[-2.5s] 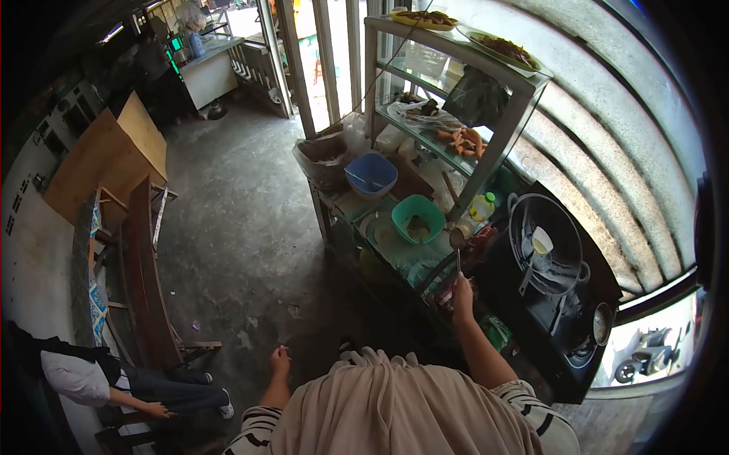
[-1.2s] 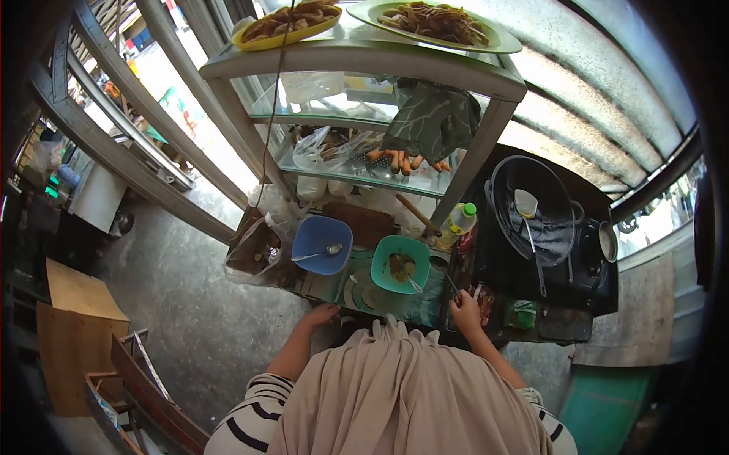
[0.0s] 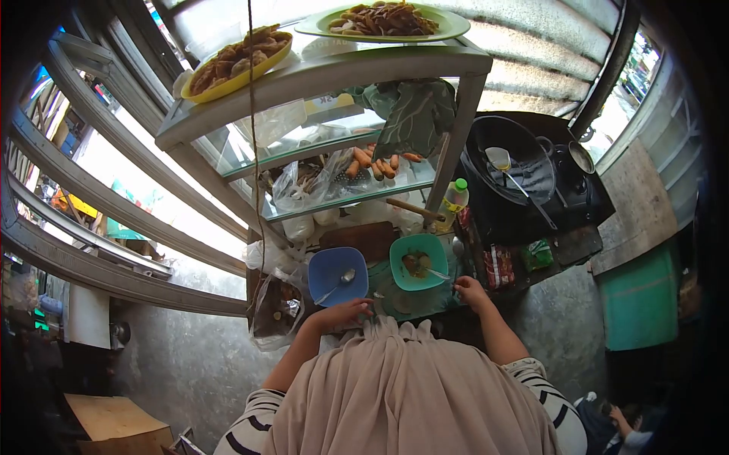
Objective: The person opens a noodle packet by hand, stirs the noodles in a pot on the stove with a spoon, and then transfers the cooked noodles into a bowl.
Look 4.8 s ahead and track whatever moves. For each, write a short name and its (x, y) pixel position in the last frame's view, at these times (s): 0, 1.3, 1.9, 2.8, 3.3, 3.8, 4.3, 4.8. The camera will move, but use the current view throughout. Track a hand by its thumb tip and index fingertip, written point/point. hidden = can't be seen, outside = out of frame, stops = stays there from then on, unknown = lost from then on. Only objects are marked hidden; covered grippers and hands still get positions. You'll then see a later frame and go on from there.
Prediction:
green plastic bowl: (418, 262) (398, 274) stops
small metal spoon: (434, 272) (415, 283) (415, 283) (415, 283) hidden hidden hidden hidden
left hand: (366, 305)/(372, 302) (385, 297)/(370, 285) (389, 295)/(383, 282) (413, 268)/(417, 262) (517, 299)/(517, 293) (578, 315)/(576, 311) (575, 260)/(572, 254) (528, 235)/(525, 231)
right hand: (454, 289)/(455, 284) (439, 265)/(439, 259) (454, 280)/(453, 266) (495, 342)/(497, 335) (546, 381)/(548, 377) (552, 410)/(553, 407) (553, 381)/(552, 383) (604, 268)/(600, 276)

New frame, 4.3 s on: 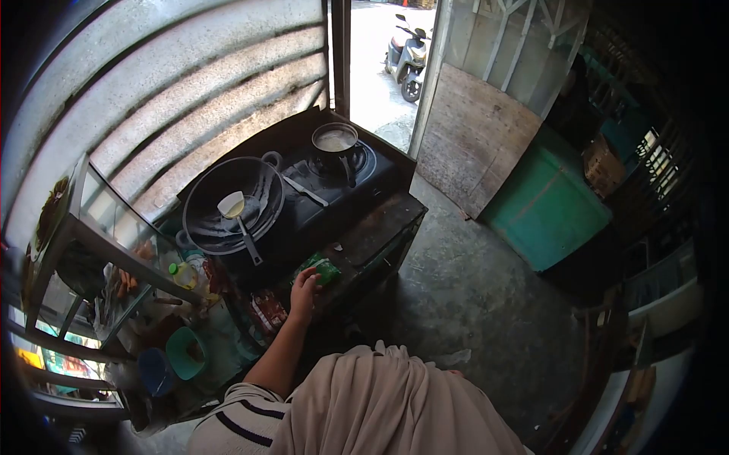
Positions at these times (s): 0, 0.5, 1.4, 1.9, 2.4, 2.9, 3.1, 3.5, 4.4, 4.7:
long metal serving spoon: (209, 328) (209, 328) (209, 328) (209, 328) (209, 328) (209, 328) (210, 325) (201, 311) (285, 210) (338, 155)
left hand: (314, 276)/(315, 269) (245, 280)/(247, 276) (270, 267)/(272, 261) (275, 303)/(275, 296) (226, 342)/(225, 339) (224, 332)/(218, 337) (223, 330)/(221, 333) (217, 315)/(215, 316) (312, 247)/(311, 242) (332, 219)/(332, 218)
right hand: (445, 371)/(446, 373) (417, 239)/(420, 249) (410, 216)/(414, 215) (398, 214)/(402, 212) (355, 253)/(364, 252) (326, 283)/(337, 285) (331, 281)/(342, 283) (304, 285)/(315, 286) (293, 231)/(285, 231) (343, 167)/(347, 178)

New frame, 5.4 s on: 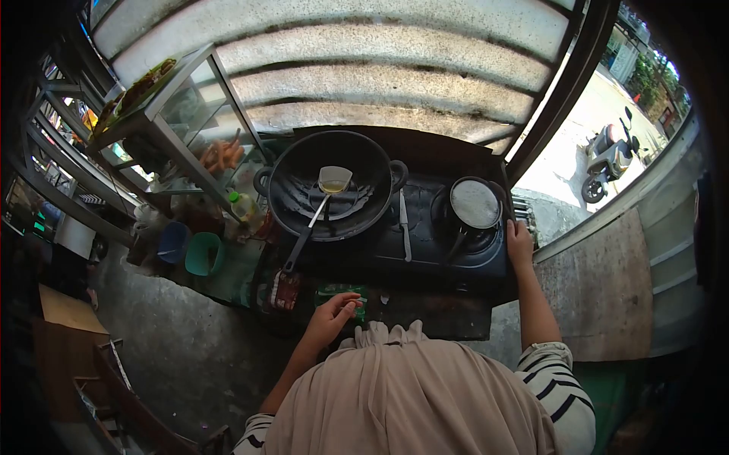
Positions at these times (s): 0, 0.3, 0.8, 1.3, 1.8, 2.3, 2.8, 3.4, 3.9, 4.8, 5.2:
long metal serving spoon: (509, 210) (465, 282) (458, 286) (469, 288) (471, 287) (475, 286) (473, 288) (472, 287) (460, 312) (503, 249) (511, 203)
left hand: (353, 304)/(358, 297) (355, 302)/(359, 296) (328, 312)/(334, 307) (281, 331)/(286, 328) (280, 341)/(284, 338) (274, 343)/(278, 340) (273, 343)/(277, 340) (273, 342)/(277, 340) (266, 344)/(270, 341) (320, 291)/(326, 285) (341, 279)/(346, 274)
right hand: (511, 221)/(514, 231) (456, 294)/(470, 296) (453, 292)/(464, 291) (452, 289)/(462, 292) (451, 287)/(460, 294) (455, 286)/(460, 297) (453, 285)/(459, 296) (453, 285)/(458, 296) (447, 313)/(448, 326) (516, 274)/(516, 269) (527, 206)/(523, 206)

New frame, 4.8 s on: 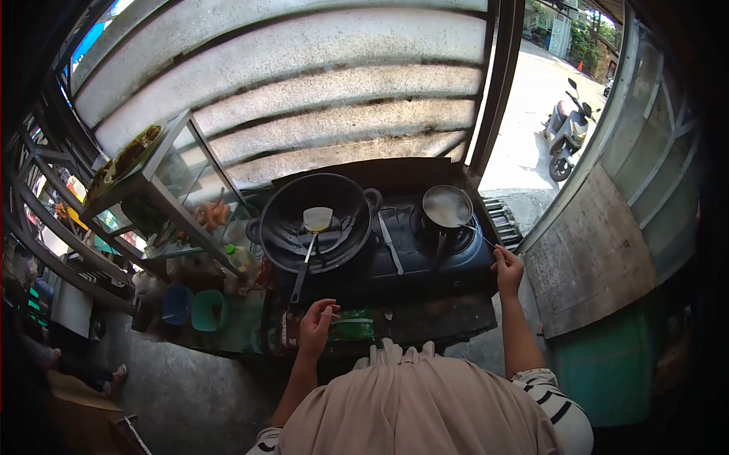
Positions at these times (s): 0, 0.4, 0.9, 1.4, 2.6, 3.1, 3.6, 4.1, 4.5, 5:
green plastic bowl: (208, 311) (208, 311) (208, 311) (208, 311) (208, 311) (209, 310) (211, 331) (248, 300) (336, 252) (396, 225)
long metal serving spoon: (480, 234) (475, 195) (457, 207) (466, 196) (454, 195) (442, 224) (471, 224) (456, 210) (461, 212) (470, 183)
small metal spoon: hidden hidden hidden hidden hidden hidden (221, 343) (257, 317) (340, 272) (393, 243)
left hand: (329, 308)/(333, 303) (345, 294)/(348, 289) (344, 287)/(347, 282) (344, 291)/(346, 287) (208, 335)/(214, 333) (208, 322)/(218, 329) (212, 348)/(217, 344) (249, 330)/(252, 322) (323, 283)/(334, 274) (386, 244)/(380, 242)
right hand: (498, 251)/(497, 248) (490, 193)/(487, 194) (467, 194)/(462, 201) (492, 188)/(484, 191) (472, 199)/(470, 194) (468, 241)/(461, 236) (497, 235)/(489, 232) (469, 203)/(466, 205) (480, 204)/(475, 207) (493, 177)/(487, 179)

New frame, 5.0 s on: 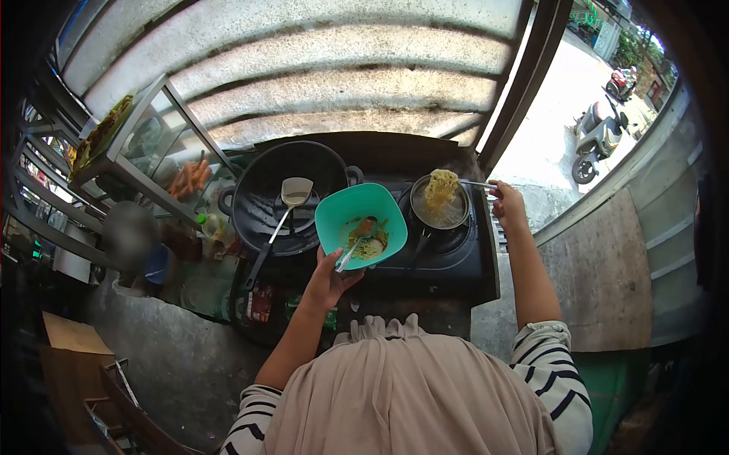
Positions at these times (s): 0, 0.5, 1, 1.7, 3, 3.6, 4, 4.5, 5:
green plastic bowl: (361, 225) (377, 216) (383, 207) (386, 203) (416, 192) (417, 199) (387, 199) (382, 204) (375, 202)
long metal serving spoon: (469, 183) (476, 171) (485, 153) (487, 148) (484, 201) (465, 183) (465, 204) (454, 212) (463, 208)
small metal spoon: (352, 248) (369, 236) (372, 225) (376, 221) (399, 217) (400, 223) (373, 226) (368, 231) (362, 229)
left hand: (339, 251)/(339, 242) (357, 239)/(353, 228) (362, 226)/(355, 217) (369, 218)/(356, 210) (394, 203)/(383, 196) (394, 209)/(389, 206) (364, 218)/(358, 209) (358, 224)/(354, 214) (353, 222)/(350, 213)
right hand: (500, 182)/(492, 182) (510, 167)/(501, 169) (522, 151)/(511, 151) (527, 146)/(516, 146) (515, 194)/(507, 197) (503, 190)/(496, 185) (476, 201)/(474, 200) (473, 208)/(467, 210) (477, 204)/(475, 202)

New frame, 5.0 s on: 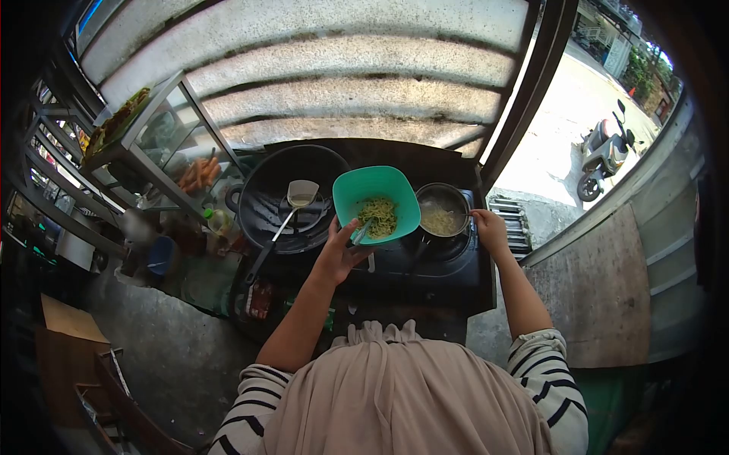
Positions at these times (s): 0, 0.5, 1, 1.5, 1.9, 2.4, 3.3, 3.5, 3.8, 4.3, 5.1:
green plastic bowl: (376, 205) (374, 204) (376, 203) (375, 206) (373, 205) (371, 202) (396, 197) (400, 197) (398, 199) (402, 201) (393, 209)
long metal serving spoon: (462, 216) (458, 224) (470, 190) (465, 212) (451, 217) (459, 203) (485, 151) (488, 141) (486, 148) (477, 144) (469, 172)
left hand: (353, 222)/(352, 215) (352, 223)/(349, 215) (356, 220)/(349, 213) (357, 223)/(346, 214) (353, 223)/(346, 215) (352, 220)/(345, 213) (380, 204)/(366, 201) (384, 204)/(370, 201) (381, 206)/(368, 204) (386, 207)/(370, 204) (369, 217)/(369, 214)
right hand: (476, 213)/(474, 211) (482, 219)/(476, 221) (500, 186)/(491, 188) (482, 210)/(484, 212) (465, 213)/(467, 221) (484, 200)/(482, 213) (524, 148)/(521, 162) (528, 137)/(527, 152) (527, 145)/(525, 159) (521, 138)/(522, 154) (499, 172)/(505, 178)

